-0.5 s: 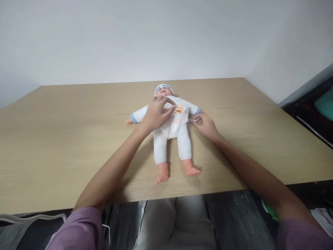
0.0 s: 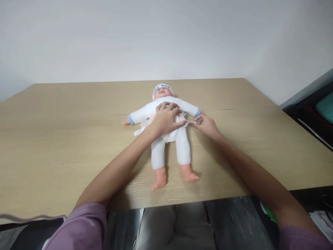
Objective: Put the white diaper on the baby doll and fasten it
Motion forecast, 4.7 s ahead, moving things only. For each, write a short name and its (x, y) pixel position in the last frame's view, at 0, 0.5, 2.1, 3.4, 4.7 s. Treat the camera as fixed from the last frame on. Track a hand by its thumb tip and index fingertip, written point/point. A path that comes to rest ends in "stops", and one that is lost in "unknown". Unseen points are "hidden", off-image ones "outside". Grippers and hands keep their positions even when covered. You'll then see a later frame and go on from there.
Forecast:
white diaper with orange print: (172, 126) (172, 126) (165, 129) (164, 128) (165, 126)
right hand: (190, 123)/(196, 122) (191, 116)/(194, 119) (153, 122)/(154, 120) (162, 109)/(159, 109) (170, 147)/(167, 141)

